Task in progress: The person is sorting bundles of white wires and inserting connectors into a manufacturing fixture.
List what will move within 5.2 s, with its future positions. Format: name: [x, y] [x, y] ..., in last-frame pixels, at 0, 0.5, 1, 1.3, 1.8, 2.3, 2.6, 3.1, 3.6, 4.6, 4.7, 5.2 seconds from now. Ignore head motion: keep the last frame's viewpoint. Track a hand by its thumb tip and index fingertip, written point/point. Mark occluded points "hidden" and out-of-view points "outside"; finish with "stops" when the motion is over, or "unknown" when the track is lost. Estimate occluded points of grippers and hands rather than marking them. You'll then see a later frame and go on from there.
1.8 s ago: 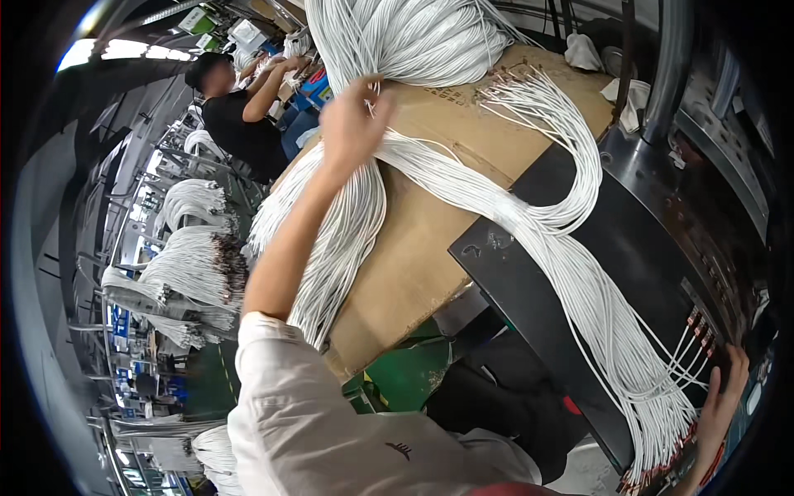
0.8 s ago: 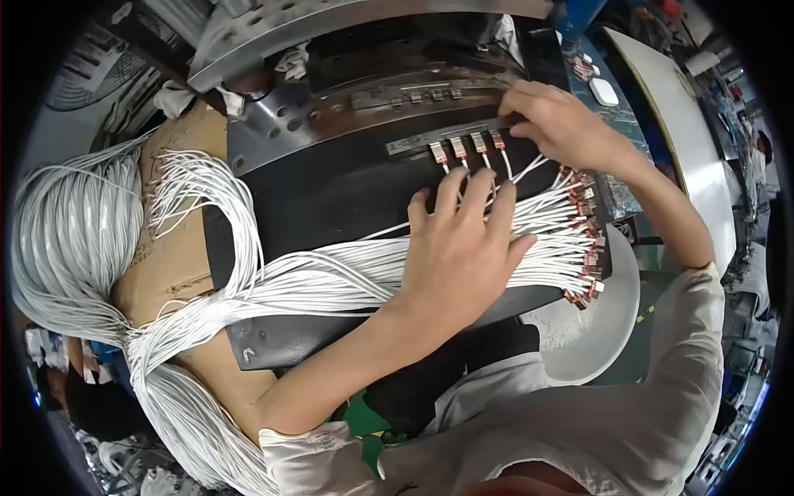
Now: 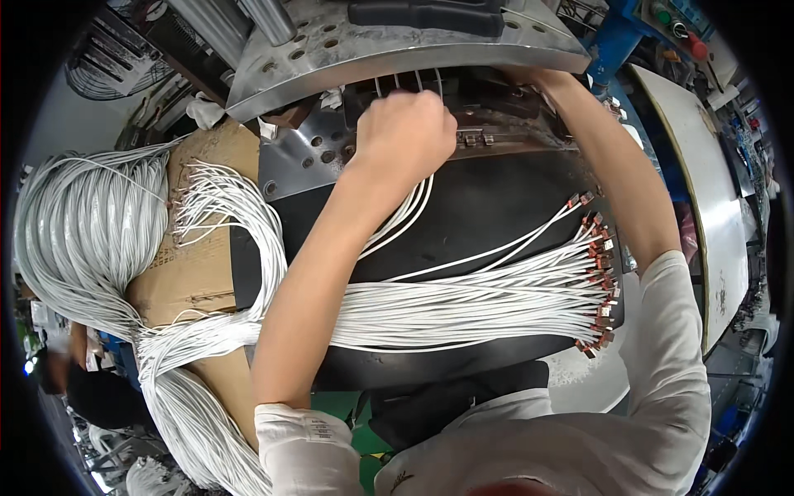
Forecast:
bunch of four white USB cables: [407, 143] [461, 127] [402, 151] [347, 167] stops
bunch of four white USB cables: hidden hidden hidden hidden hidden hidden hidden hidden hidden [487, 215] [451, 214] [513, 214]
left hand: [442, 114]/[423, 124] [475, 99]/[431, 92] [472, 210]/[419, 146] [392, 381]/[389, 363] [376, 352]/[361, 345] [428, 397]/[424, 379] [71, 370]/[59, 383] [475, 253]/[464, 235] [444, 282]/[420, 260] [427, 245]/[419, 237] [407, 243]/[398, 235] [477, 233]/[476, 207]
right hand: [466, 55]/[470, 37] [497, 52]/[486, 41] [521, 122]/[511, 99] [554, 413]/[523, 410] [535, 338]/[511, 331] [555, 410]/[532, 407] [520, 232]/[503, 211] [551, 283]/[540, 210] [592, 234]/[584, 197] [613, 225]/[579, 164] [511, 232]/[502, 207] [618, 188]/[611, 179]

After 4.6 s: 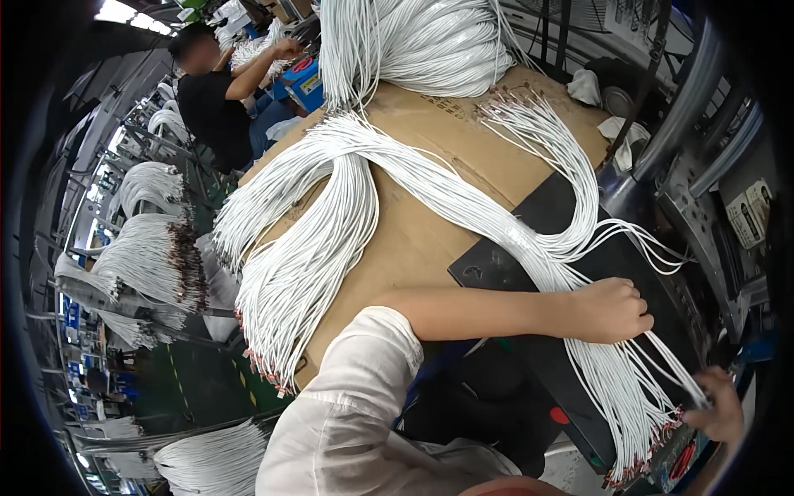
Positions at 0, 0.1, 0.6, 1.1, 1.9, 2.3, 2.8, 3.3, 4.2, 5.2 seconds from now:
metal connector jig bar: hidden hidden hidden hidden [662, 304] [673, 306] [670, 307] [672, 312] [666, 334] [664, 327]
metal connector jig bar: hidden hidden hidden hidden hidden hidden hidden hidden [708, 243] [683, 296]
bunch of four white USB cables: [648, 246] [648, 246] [648, 246] [648, 246] [648, 246] [648, 246] [648, 246] [648, 246] [648, 246] [584, 146]
bunch of four white USB cables: [658, 350] [657, 328] [670, 362] [659, 432] [613, 364] [613, 365] [613, 370] [617, 374] [632, 386] [633, 379]
left hand: [626, 328]/[628, 320] [639, 318]/[642, 309] [653, 352]/[658, 340] [672, 445]/[667, 443] [658, 357]/[655, 352] [658, 358]/[655, 352] [661, 358]/[660, 351] [665, 348]/[658, 348] [662, 325]/[648, 320] [571, 125]/[565, 105]
right hand: [686, 421]/[701, 376] [659, 370]/[662, 354] [696, 412]/[695, 405] unknown

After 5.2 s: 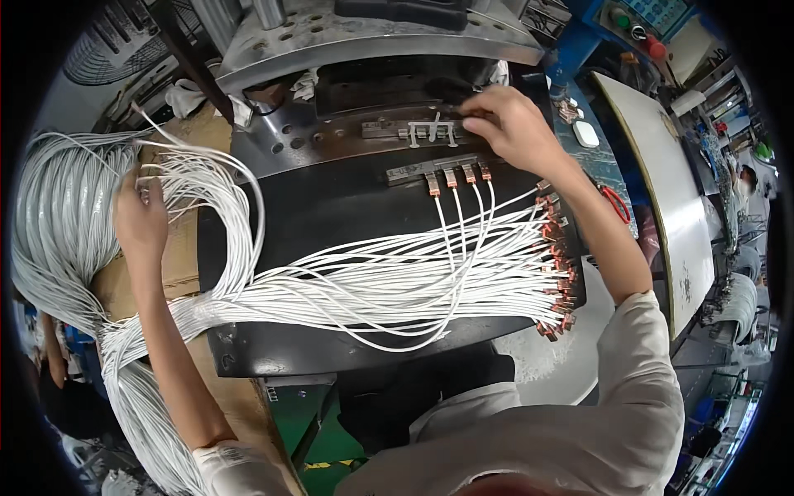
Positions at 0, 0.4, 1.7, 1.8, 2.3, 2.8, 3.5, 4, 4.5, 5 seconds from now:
metal connector jig bar: [444, 166] [463, 159] hidden hidden [382, 62] hidden hidden hidden hidden hidden
bunch of four white USB cables: [205, 151] [236, 158] hidden hidden hidden hidden hidden hidden hidden hidden
bunch of four white USB cables: [469, 236] [472, 221] [386, 133] [377, 142] [350, 139] stops
bunch of four white USB cables: hidden hidden hidden hidden hidden hidden hidden [415, 205] [452, 237] [450, 214]
left hand: [167, 165]/[156, 152] [436, 182]/[428, 154] [419, 123]/[392, 115] [409, 131]/[387, 110] [318, 369]/[331, 361] [319, 366]/[313, 358] [341, 189]/[335, 185] [364, 215]/[359, 210] [381, 275]/[378, 264] [370, 240]/[375, 225]
right hand: [467, 125]/[469, 112] [525, 160]/[521, 148] [417, 83]/[419, 57] [423, 115]/[423, 81] [515, 333]/[494, 324] [490, 337]/[488, 317] [497, 226]/[491, 212] [449, 244]/[425, 202] [472, 233]/[451, 223] [526, 217]/[503, 200]

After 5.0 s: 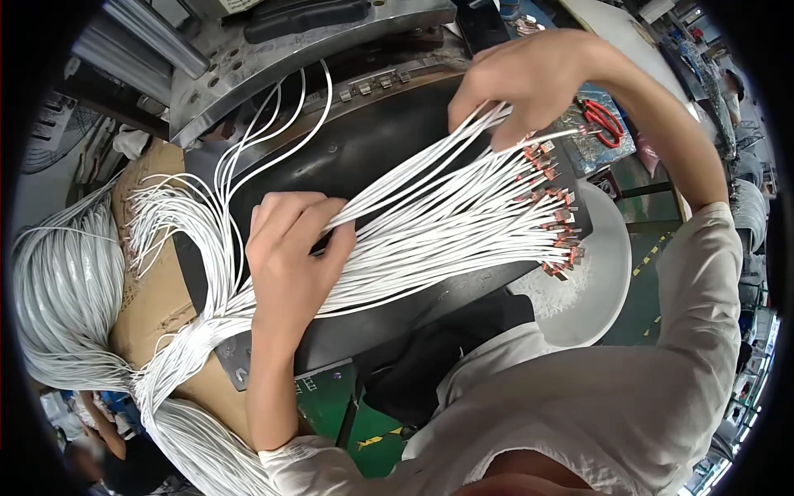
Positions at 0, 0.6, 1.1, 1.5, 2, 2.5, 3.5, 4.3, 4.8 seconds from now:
metal connector jig bar: [372, 84] [372, 84] [375, 86] [408, 77] [391, 97] [403, 99] [418, 119] [421, 105] [421, 105]
bunch of four white USB cables: [275, 130] [275, 130] [275, 130] [275, 130] [275, 130] [275, 130] [275, 130] [292, 115] [157, 190]
bunch of four white USB cables: [416, 167] [496, 150] [414, 213] [415, 212] [417, 204] [420, 201] [434, 204] [442, 167] [442, 167]
left hand: [337, 220]/[336, 204] [522, 172]/[519, 182] [430, 157]/[439, 156] [433, 164]/[430, 159] [429, 152]/[426, 146] [414, 152]/[416, 145] [384, 150]/[387, 149] [338, 54]/[328, 58] [116, 230]/[102, 227]
right hand: [504, 149]/[475, 137] [552, 65]/[537, 61] [395, 99]/[405, 71] [426, 92]/[428, 111] [414, 105]/[410, 125] [426, 136]/[413, 121] [442, 139]/[429, 122] [349, 14]/[348, 2] [385, 72]/[375, 64]

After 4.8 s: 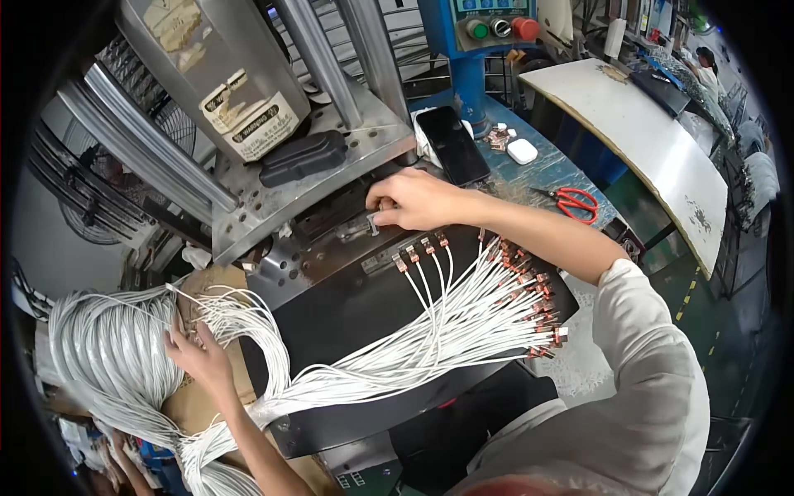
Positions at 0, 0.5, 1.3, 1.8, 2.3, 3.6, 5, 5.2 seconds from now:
metal connector jig bar: [355, 229] [385, 216] [385, 216] [385, 216] [385, 216] [385, 216] [394, 229] [414, 238]
metal connector jig bar: [409, 249] [405, 242] [356, 219] [321, 204] hidden hidden hidden hidden
bunch of four white USB cables: [223, 300] [253, 300] hidden hidden hidden hidden hidden hidden
bunch of four white USB cables: [432, 291] [427, 285] [347, 239] [350, 264] stops
bunch of four white USB cables: hidden hidden hidden hidden hidden [419, 294] [421, 324] [431, 322]
left hand: [191, 323]/[178, 318] [474, 295]/[440, 274] [357, 204]/[348, 211] [410, 312]/[370, 276] [371, 443]/[371, 432] [397, 326]/[392, 321] [418, 283]/[421, 275] [433, 288]/[432, 283]
right hand: [388, 215]/[381, 208] [454, 224]/[447, 215] [346, 140]/[329, 131] [452, 319]/[422, 299] [539, 367]/[519, 366] [459, 258]/[466, 255] [412, 235]/[406, 209] [422, 238]/[441, 241]

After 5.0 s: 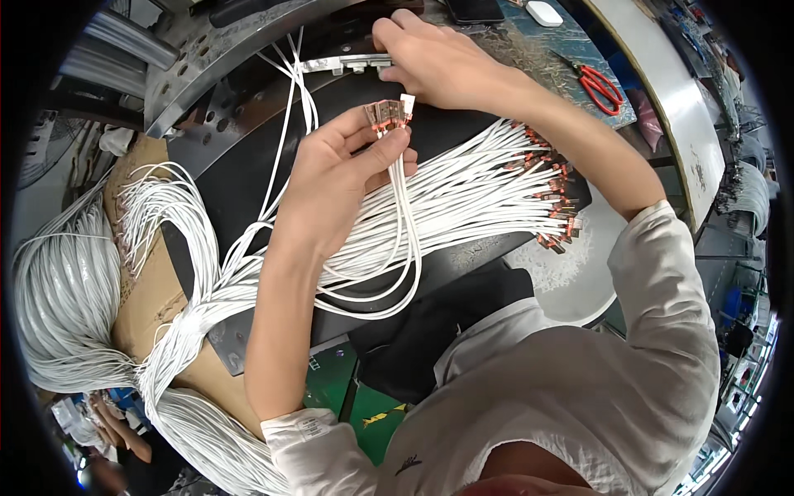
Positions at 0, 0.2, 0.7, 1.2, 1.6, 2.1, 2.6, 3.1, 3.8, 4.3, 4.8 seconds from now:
metal connector jig bar: [366, 61] [400, 66] [386, 66] [390, 70] [399, 82] [402, 90] [392, 87] [387, 90] [399, 83] [399, 83] [387, 87]
metal connector jig bar: hidden hidden hidden hidden hidden hidden hidden hidden hidden [323, 51] [341, 42]
bunch of four white USB cables: [298, 99] [298, 99] [298, 99] [298, 99] [298, 99] [298, 99] [298, 99] [298, 99] [312, 89] [201, 174] [203, 170]
bunch of four white USB cables: [399, 186] [413, 184] [415, 182] [425, 187] [432, 187] [439, 182] [438, 161] [440, 145] [444, 152] [444, 152] [423, 148]
left hand: [402, 125]/[405, 117] [421, 135]/[418, 129] [413, 131]/[405, 126] [420, 129]/[403, 133] [414, 138]/[410, 123] [416, 125]/[413, 123] [515, 408]/[558, 366] [537, 290]/[543, 269] [323, 34]/[314, 54] [219, 140]/[179, 140] [487, 182]/[448, 139]
right hand: [389, 71]/[384, 41] [410, 68]/[432, 80] [396, 63]/[403, 89] [410, 65]/[406, 81] [413, 114]/[401, 89] [424, 116]/[408, 91] [411, 94]/[399, 73] [415, 89]/[399, 68] outside [361, 48]/[358, 38] [460, 73]/[451, 69]

